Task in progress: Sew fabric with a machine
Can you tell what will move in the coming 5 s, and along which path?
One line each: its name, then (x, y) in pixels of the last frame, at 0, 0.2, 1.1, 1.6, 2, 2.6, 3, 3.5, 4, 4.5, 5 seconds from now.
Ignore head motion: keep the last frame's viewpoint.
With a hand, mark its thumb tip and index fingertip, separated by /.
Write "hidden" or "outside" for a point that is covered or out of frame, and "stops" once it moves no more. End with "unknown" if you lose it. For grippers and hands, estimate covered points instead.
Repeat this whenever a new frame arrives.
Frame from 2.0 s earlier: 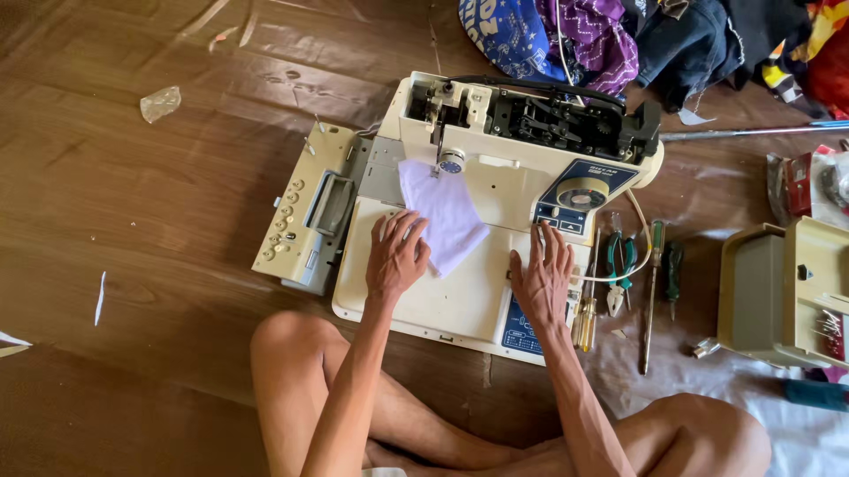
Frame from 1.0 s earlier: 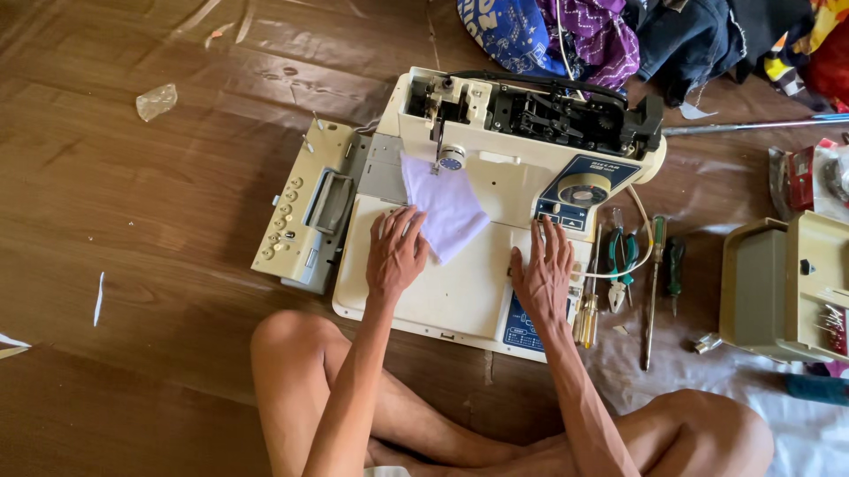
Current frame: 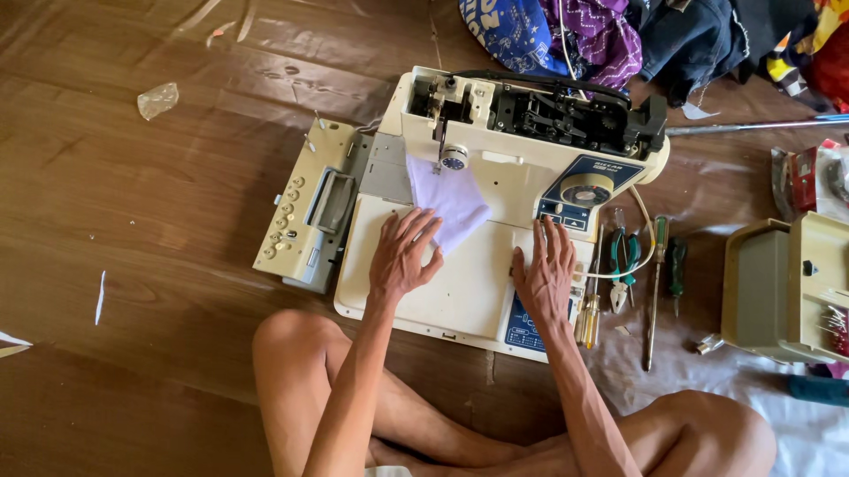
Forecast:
lavender fabric scrap: (448, 200) (449, 200) (451, 194) (452, 191) (451, 188) (450, 184) stops
left hand: (439, 248)/(442, 222) (438, 248)/(440, 220) (437, 246)/(437, 218) (443, 252)/(450, 213) (442, 247)/(438, 218) (440, 243)/(433, 216) (440, 241)/(431, 213) (440, 243)/(430, 210) stops
right hand: (520, 248)/(535, 221) (518, 249)/(536, 222) (520, 249)/(536, 222) (521, 249)/(536, 222) (521, 249)/(537, 221) (519, 249)/(536, 222) (520, 249)/(536, 222) (517, 251)/(522, 225) (466, 174)/(479, 159) (456, 168)/(478, 159) (477, 174)/(481, 158)

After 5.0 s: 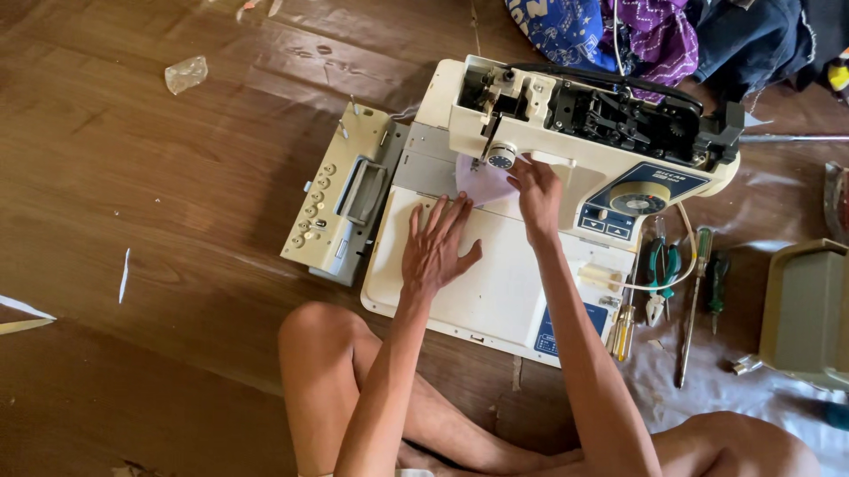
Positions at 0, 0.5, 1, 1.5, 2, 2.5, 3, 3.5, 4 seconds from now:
lavender fabric scrap: (486, 180) (486, 180) (499, 185) (475, 202) (475, 203) (479, 203) (470, 199) (484, 201) (489, 203)
right hand: (519, 172)/(524, 156) (539, 163)/(529, 156) (488, 225)/(490, 207) (506, 202)/(503, 205) (521, 166)/(513, 163) (518, 222)/(530, 206) (491, 169)/(510, 157) (548, 251)/(572, 227) (558, 250)/(583, 223)

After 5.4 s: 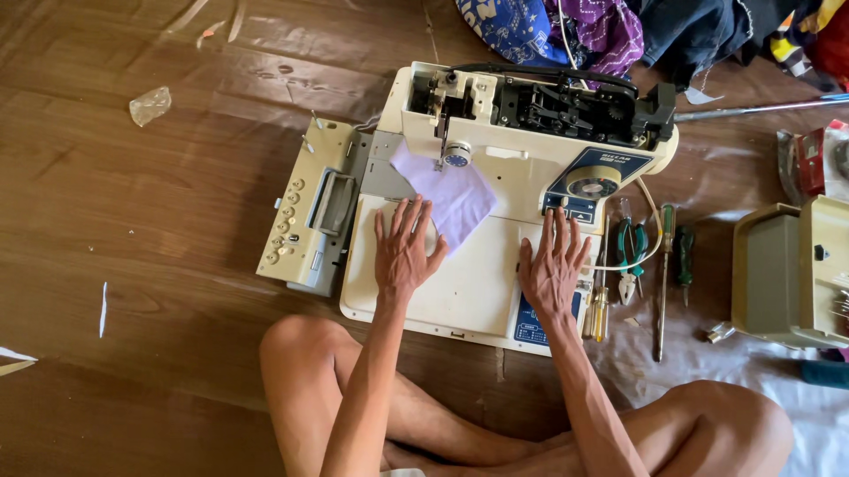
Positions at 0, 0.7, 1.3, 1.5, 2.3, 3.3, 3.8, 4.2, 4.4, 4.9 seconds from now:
lavender fabric scrap: (448, 193) (446, 187) (451, 183) (451, 183) (445, 178) (438, 175) (438, 173) (441, 177) (439, 182) (433, 186)
left hand: (441, 239)/(430, 205) (447, 244)/(438, 215) (448, 242)/(435, 212) (447, 241)/(435, 211) (450, 244)/(439, 208) (448, 245)/(437, 207) (448, 245)/(436, 210) (450, 264)/(445, 235) (448, 260)/(448, 225) (446, 263)/(449, 227)
right hand: (527, 242)/(549, 211) (527, 240)/(549, 211) (527, 242)/(549, 211) (528, 242)/(548, 211) (468, 180)/(476, 157) (458, 176)/(489, 150) (497, 162)/(488, 162) (458, 208)/(458, 185) (472, 191)/(473, 168) (498, 167)/(490, 164)

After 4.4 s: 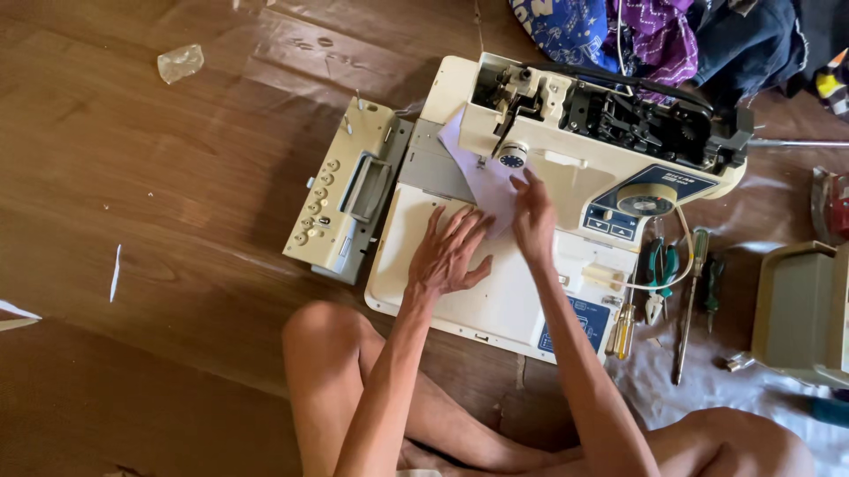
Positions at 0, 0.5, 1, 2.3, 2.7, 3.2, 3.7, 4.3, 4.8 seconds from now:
lavender fabric scrap: (487, 178) (480, 181) (490, 203) (487, 216) stops
left hand: (487, 259)/(491, 223) (484, 262)/(490, 225) (477, 239)/(473, 206) (468, 244)/(474, 213) stops
right hand: (521, 192)/(522, 168) (550, 170)/(541, 166) (505, 229)/(507, 211) (630, 191)/(678, 205) (628, 188)/(675, 199) (621, 196)/(677, 195) (523, 195)/(543, 178) (501, 191)/(515, 185) (495, 242)/(503, 231)

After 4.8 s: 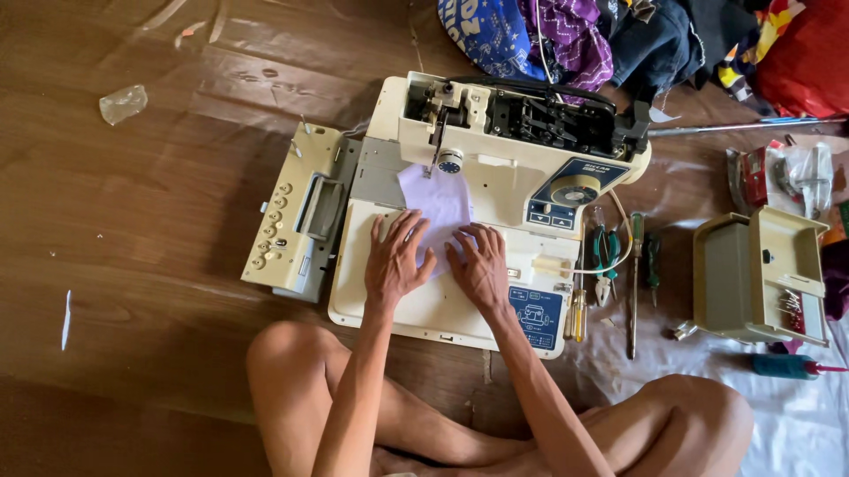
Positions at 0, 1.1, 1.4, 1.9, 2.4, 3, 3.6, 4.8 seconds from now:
lavender fabric scrap: (438, 216) (444, 212) (443, 212) (443, 210) (445, 209) (447, 207) (448, 204) (451, 202)
right hand: (448, 245)/(454, 234) (447, 249)/(450, 242) (453, 248)/(455, 238) (507, 240)/(533, 216) stops

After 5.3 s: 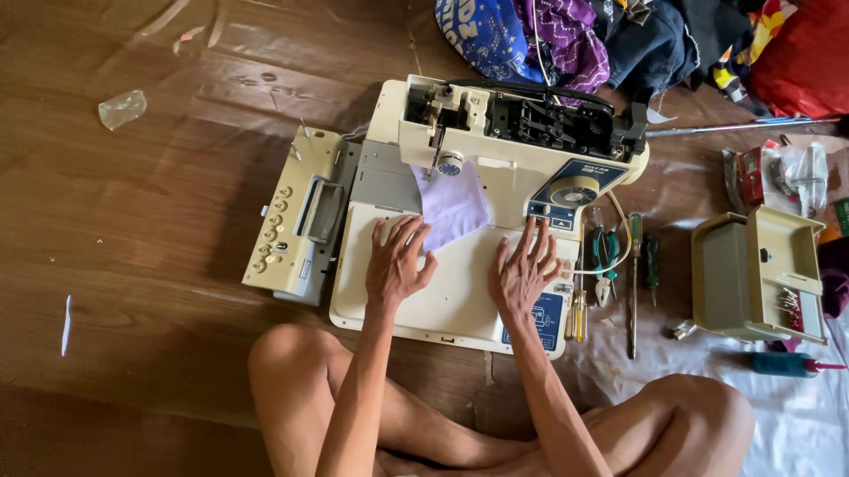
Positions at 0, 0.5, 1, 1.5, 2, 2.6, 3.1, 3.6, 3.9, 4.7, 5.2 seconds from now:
lavender fabric scrap: (452, 201) (455, 199) (456, 196) (456, 196) (452, 196) (442, 200) (442, 208) (429, 235) stops
left hand: (429, 253)/(430, 227) (429, 252)/(430, 228) (429, 252)/(431, 227) (429, 252)/(430, 228) (429, 251)/(429, 229) (429, 251)/(428, 229) (429, 251)/(422, 243) (427, 252)/(425, 225) stops
right hand: (508, 241)/(532, 218) (508, 241)/(532, 217) (507, 241)/(533, 216) (507, 243)/(532, 218) (460, 210)/(470, 189) (445, 177)/(470, 167) (498, 169)/(483, 160) (455, 235)/(453, 221) (480, 163)/(478, 161) (442, 178)/(469, 167) (441, 172)/(460, 172)

